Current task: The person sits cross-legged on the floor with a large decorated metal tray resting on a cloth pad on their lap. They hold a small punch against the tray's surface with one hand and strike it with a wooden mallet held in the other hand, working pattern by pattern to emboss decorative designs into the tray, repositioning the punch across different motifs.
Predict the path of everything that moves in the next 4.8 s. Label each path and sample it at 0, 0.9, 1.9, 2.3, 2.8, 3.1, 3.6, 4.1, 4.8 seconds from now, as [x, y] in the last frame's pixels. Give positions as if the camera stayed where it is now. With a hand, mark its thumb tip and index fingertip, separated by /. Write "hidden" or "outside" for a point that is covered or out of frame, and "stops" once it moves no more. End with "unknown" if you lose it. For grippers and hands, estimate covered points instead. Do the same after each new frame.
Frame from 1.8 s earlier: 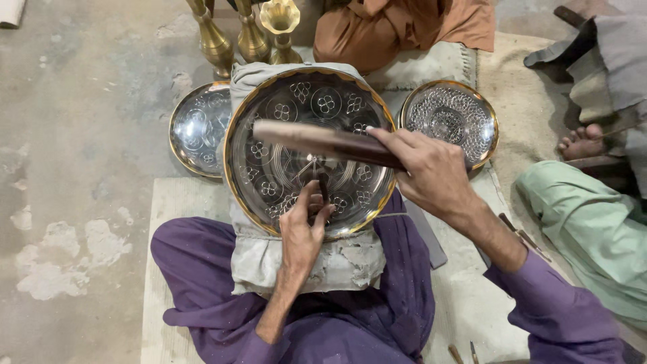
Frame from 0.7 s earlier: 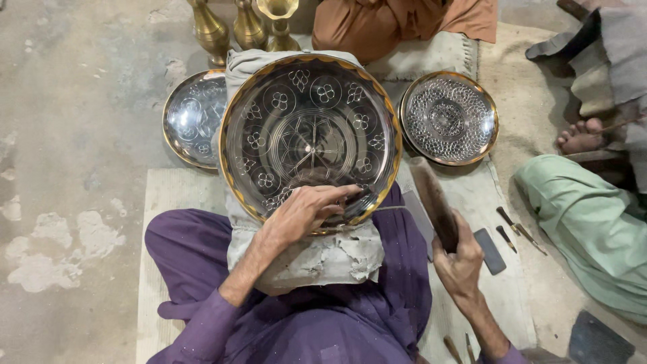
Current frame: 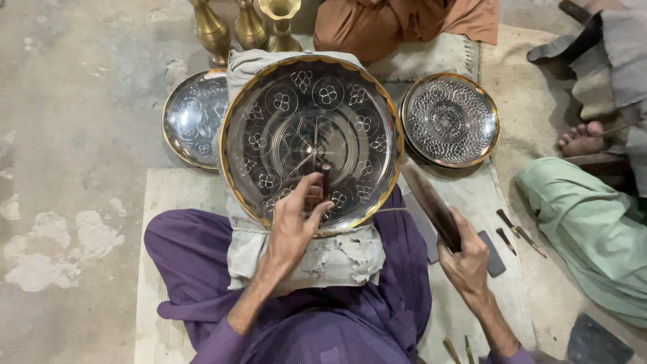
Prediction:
long wooden mallet: [435, 209] [350, 132] [373, 149] [342, 134] [392, 142] [381, 144] [398, 155] [399, 146] [451, 173]
small dark punch: [321, 184] [315, 193] [315, 198] [311, 199] [307, 200] [310, 199] [326, 191] [331, 193] [352, 199]
left hand: [331, 204]/[323, 174] [328, 208]/[313, 182] [329, 210]/[309, 182] [329, 208]/[311, 191] [328, 204]/[310, 186] [328, 208]/[303, 182] [336, 209]/[324, 183] [334, 211]/[332, 180] [348, 214]/[356, 185]
right hand: [443, 235]/[452, 205] [390, 153]/[369, 110] [388, 147]/[352, 124] [392, 159]/[363, 115] [400, 139]/[370, 121] [384, 148]/[353, 127] [418, 157]/[382, 135] [441, 183]/[420, 139] [442, 211]/[454, 180]

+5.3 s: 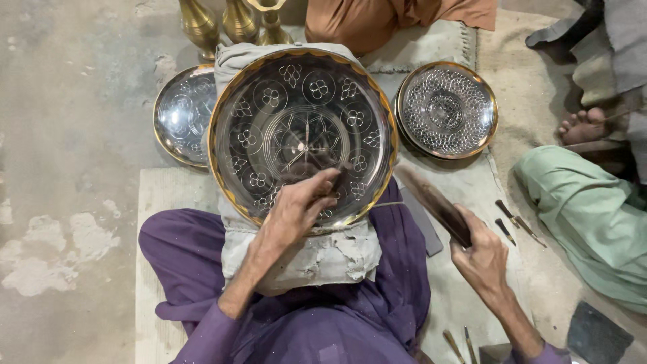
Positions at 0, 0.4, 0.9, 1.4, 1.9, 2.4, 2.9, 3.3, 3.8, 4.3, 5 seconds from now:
long wooden mallet: [440, 208] [423, 189] [402, 162] [377, 140] [381, 148] [377, 120] [398, 142] [413, 190] [419, 210] [405, 111] [405, 166]
small dark punch: [335, 182] [340, 185] [333, 183] [316, 187] [303, 194] [312, 192] [332, 187] [346, 196] [348, 196] [261, 161] [267, 153]
left hand: [333, 200]/[336, 167] [333, 206]/[340, 174] [330, 203]/[331, 173] [324, 202]/[315, 175] [323, 204]/[304, 179] [327, 203]/[314, 174] [332, 206]/[332, 174] [339, 211]/[352, 182] [326, 214]/[356, 185] [273, 174]/[254, 152] [281, 165]/[269, 142]
right hand: [457, 237]/[458, 204] [450, 220]/[439, 179] [443, 197]/[417, 151] [429, 173]/[395, 131] [421, 161]/[381, 125] [421, 160]/[399, 111] [425, 184]/[415, 134] [447, 216]/[432, 179] [439, 228]/[437, 205] [392, 157]/[407, 141] [389, 199]/[398, 175]

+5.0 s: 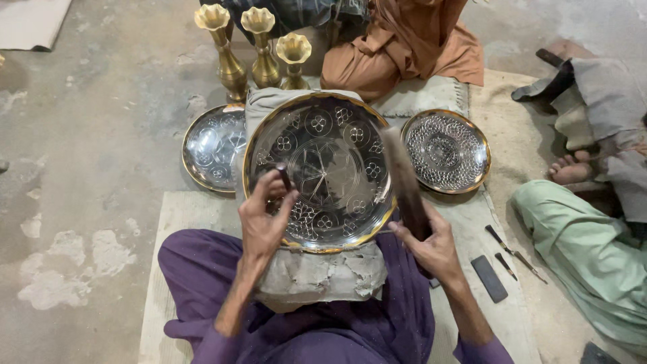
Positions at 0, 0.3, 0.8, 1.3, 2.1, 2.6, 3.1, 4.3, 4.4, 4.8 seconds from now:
long wooden mallet: [408, 197] [417, 204] [366, 163] [377, 185] [377, 175] [381, 171] [379, 178] [405, 248] [408, 240] [411, 197]
small dark punch: [284, 179] [314, 205] [316, 208] [309, 214] [305, 217] [304, 221] [307, 218] [342, 222] [324, 211] [308, 215]
left hand: [296, 191]/[287, 170] [319, 227]/[310, 197] [319, 230]/[310, 200] [316, 231]/[306, 202] [316, 230]/[303, 205] [316, 229]/[302, 205] [317, 230]/[302, 202] [330, 240]/[350, 210] [327, 227]/[327, 197] [319, 230]/[304, 203]
right hand: [394, 227]/[402, 205] [364, 248]/[371, 229] [386, 207]/[389, 164] [396, 196]/[364, 166] [399, 188]/[369, 157] [402, 179]/[371, 151] [397, 184]/[359, 159] [423, 281]/[420, 241] [427, 269]/[424, 232] [422, 213]/[405, 178]

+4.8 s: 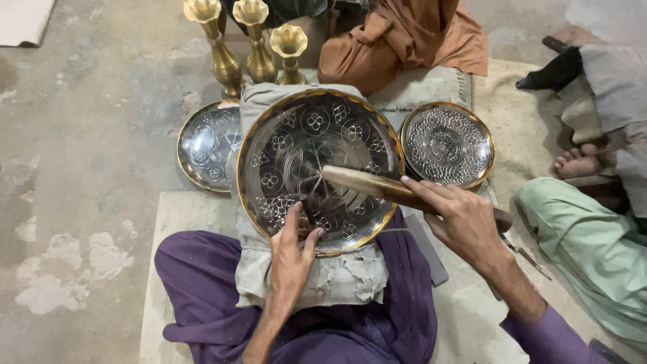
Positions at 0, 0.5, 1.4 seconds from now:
long wooden mallet: [412, 195] [373, 171] [373, 167]
left hand: [319, 230]/[303, 202] [317, 231]/[301, 209] [320, 232]/[303, 217]
right hand: [424, 211]/[407, 176] [395, 178]/[358, 150] [393, 177]/[364, 147]

